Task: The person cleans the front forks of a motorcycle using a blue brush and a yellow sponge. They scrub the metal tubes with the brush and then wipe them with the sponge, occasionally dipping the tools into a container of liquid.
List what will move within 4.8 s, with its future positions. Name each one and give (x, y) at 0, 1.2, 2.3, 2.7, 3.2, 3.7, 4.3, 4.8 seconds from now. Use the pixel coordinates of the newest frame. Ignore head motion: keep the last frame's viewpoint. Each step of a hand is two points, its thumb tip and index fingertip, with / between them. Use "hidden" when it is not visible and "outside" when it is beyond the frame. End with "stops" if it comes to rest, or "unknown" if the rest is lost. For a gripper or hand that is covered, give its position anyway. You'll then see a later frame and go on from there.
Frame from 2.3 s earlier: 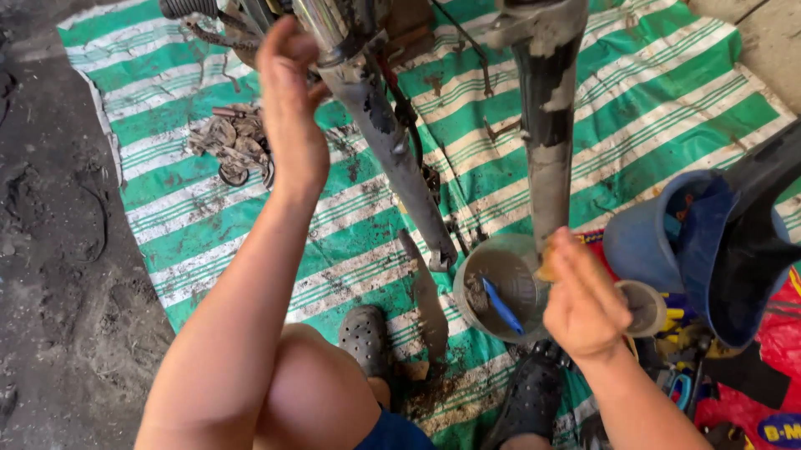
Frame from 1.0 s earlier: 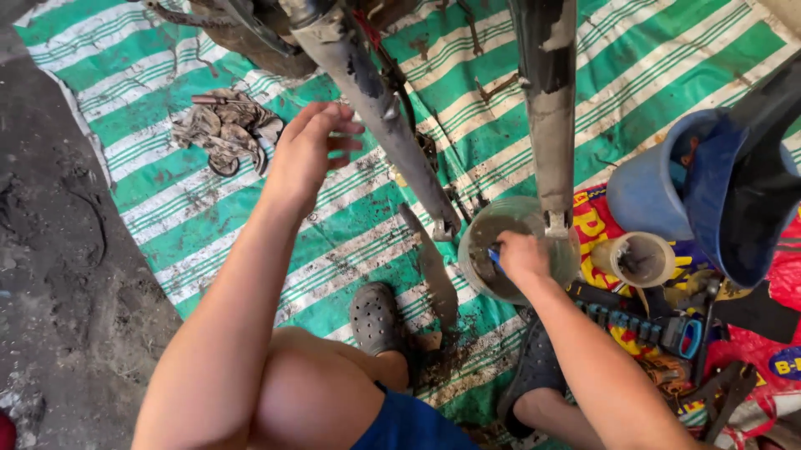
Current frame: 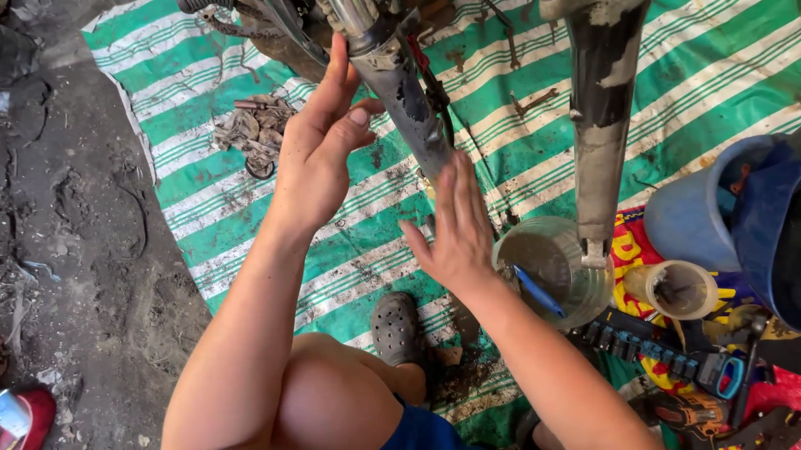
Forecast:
yellow and black sanding sponge: (432, 190) (428, 147) hidden hidden hidden (516, 279) (508, 240) (481, 246)
left hand: (360, 120)/(339, 44) (355, 130)/(357, 83) (542, 269)/(531, 274) (520, 273)/(510, 266) (520, 303)/(511, 303) (451, 319)/(438, 303) (421, 224)/(409, 197) (444, 172)/(405, 169)
right hand: (401, 219)/(446, 167) (391, 198)/(374, 166) (555, 247)/(553, 251) (535, 253)/(528, 264) (513, 259)/(514, 268) (525, 269)/(525, 269) (500, 248)/(515, 255) (468, 257)/(475, 239)

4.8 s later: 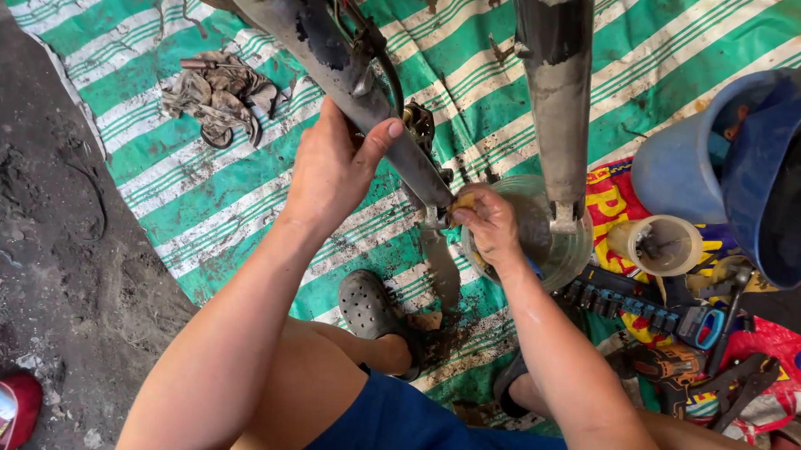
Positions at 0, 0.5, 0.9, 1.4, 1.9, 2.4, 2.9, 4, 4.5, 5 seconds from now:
yellow and black sanding sponge: (464, 202) (462, 201) (455, 190) (446, 168) (522, 214) (520, 206) (517, 196) (428, 158) (494, 213) (507, 220)
left hand: (402, 118)/(362, 118) (397, 131)/(365, 119) (399, 131)/(370, 120) (406, 126)/(374, 119) (399, 126)/(370, 117) (366, 143)/(333, 78) (407, 148)/(402, 107) (393, 145)/(396, 74) (393, 178)/(388, 154) (426, 260)/(426, 219)
right hand: (450, 215)/(458, 196) (453, 216)/(456, 195) (458, 205)/(462, 194) (438, 175)/(448, 167) (522, 211)/(529, 212) (525, 230)/(524, 225) (511, 201)/(532, 190) (384, 209)/(433, 140) (500, 211)/(489, 196) (520, 213)/(521, 220)

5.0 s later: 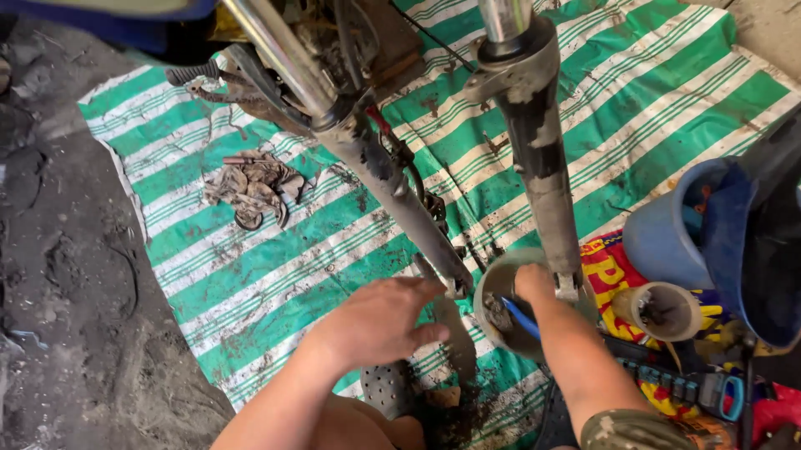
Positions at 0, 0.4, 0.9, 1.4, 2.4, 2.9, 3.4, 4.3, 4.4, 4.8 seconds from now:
yellow and black sanding sponge: (510, 289) (517, 291) (566, 300) (572, 227) (575, 166) (611, 264) (623, 257) (629, 251) stops
left hand: (443, 327)/(440, 291) (477, 293)/(483, 265) (529, 251)/(517, 222) (506, 253)/(507, 166) (447, 246)/(432, 192) (514, 336)/(516, 336) (499, 285)/(477, 273) (509, 309)/(516, 293) (511, 312)/(517, 303) (519, 320)/(530, 319)
right hand: (521, 281)/(523, 288) (522, 297)/(521, 288) (572, 299)/(575, 286) (505, 282)/(584, 220) (534, 234)/(585, 167) (640, 272)/(607, 252) (648, 263)/(626, 248) (654, 256)/(635, 242) stops

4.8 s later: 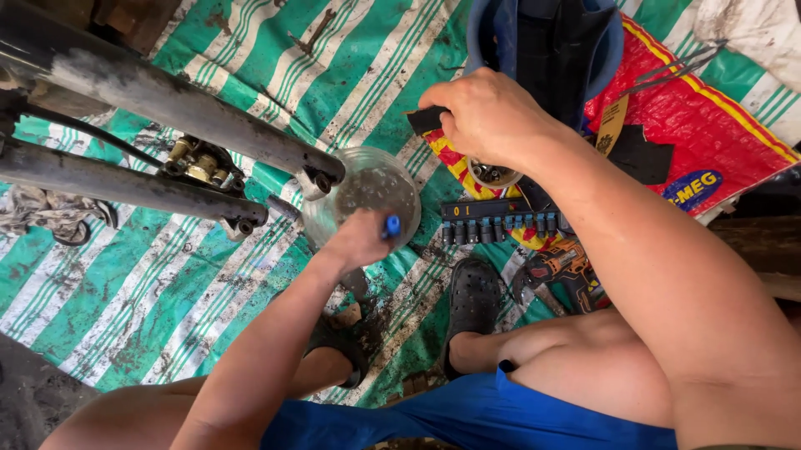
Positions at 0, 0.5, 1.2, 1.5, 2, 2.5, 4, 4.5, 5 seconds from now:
yellow and black sanding sponge: (427, 119) (468, 65) (445, 115) (431, 130) (394, 131) (361, 85) (167, 92) outside (74, 82)
blue-handled brush: (390, 226) (477, 153) (426, 169) (426, 169) (426, 169) (426, 169) (426, 169) hidden hidden
left hand: (384, 230)/(397, 224) (457, 170)/(465, 141) (299, 252)/(316, 237) (291, 253)/(310, 242) (258, 277)/(275, 260) (215, 317)/(237, 312) (89, 150)/outside (85, 159)/outside (75, 164)/outside
right hand: (451, 111)/(434, 103) (488, 63)/(472, 46) (469, 114)/(473, 119) (474, 143)/(463, 139) (459, 160)/(447, 151) (365, 106)/(359, 86) (216, 238)/(168, 56) (52, 196)/outside (105, 215)/(48, 30)

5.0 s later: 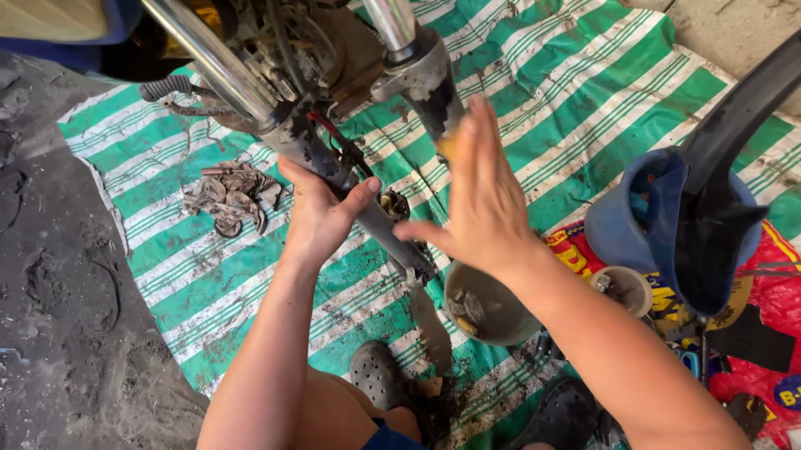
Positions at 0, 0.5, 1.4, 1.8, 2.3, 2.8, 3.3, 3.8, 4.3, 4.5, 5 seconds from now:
yellow and black sanding sponge: (451, 148) (405, 95) (472, 268) (482, 295) (521, 241) (488, 186) (418, 67) (433, 95) (450, 81) (442, 130) (481, 221)
left hand: (369, 183)/(308, 160) (358, 181)/(294, 148) (356, 185)/(292, 163) (363, 178)/(300, 150) (361, 171)/(293, 136) (355, 178)/(302, 142) (360, 178)/(310, 145) (358, 178)/(302, 144) (357, 174)/(296, 148) (347, 172)/(289, 150) (468, 165)/(360, 116)
right hand: (395, 226)/(466, 120) (425, 121)/(405, 74) (473, 282)/(478, 293) (497, 293)/(488, 291) (511, 273)/(522, 225) (476, 233)/(498, 168) (385, 159)/(428, 70) (405, 179)/(440, 99) (393, 187)/(460, 77) (409, 217)/(454, 120) (491, 222)/(482, 196)

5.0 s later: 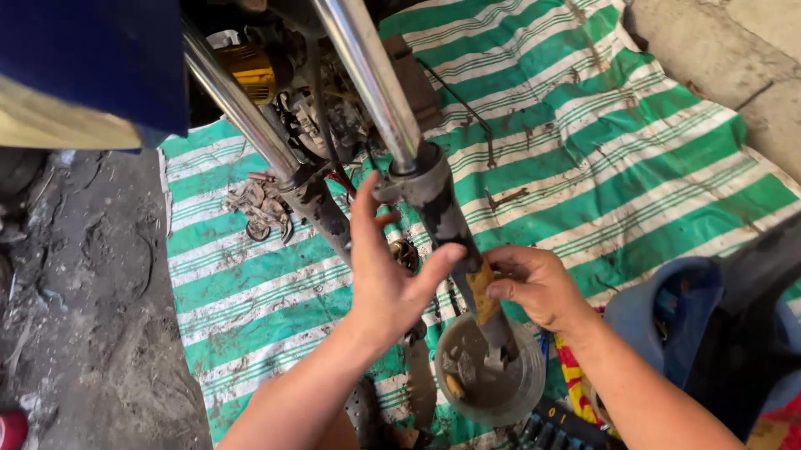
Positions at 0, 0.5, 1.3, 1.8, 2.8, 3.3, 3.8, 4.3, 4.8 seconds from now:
yellow and black sanding sponge: (482, 288) (472, 174) (409, 152) (409, 156) (431, 127) (408, 139) (406, 151) (409, 158) (407, 150)
left hand: (463, 248)/(373, 171) (473, 192)/(450, 195) (434, 198)/(379, 181) (424, 178)/(410, 183) (447, 148)/(418, 41) (412, 160)/(393, 139) (404, 173)/(388, 145) (404, 176)/(385, 133) (406, 164)/(396, 118)
right hand: (491, 291)/(491, 262) (480, 168)/(476, 159) (419, 184)/(417, 128) (431, 165)/(419, 145) (459, 129)/(436, 88) (423, 153)/(412, 125) (419, 158)/(412, 135) (421, 164)/(424, 141) (417, 158)/(420, 137)

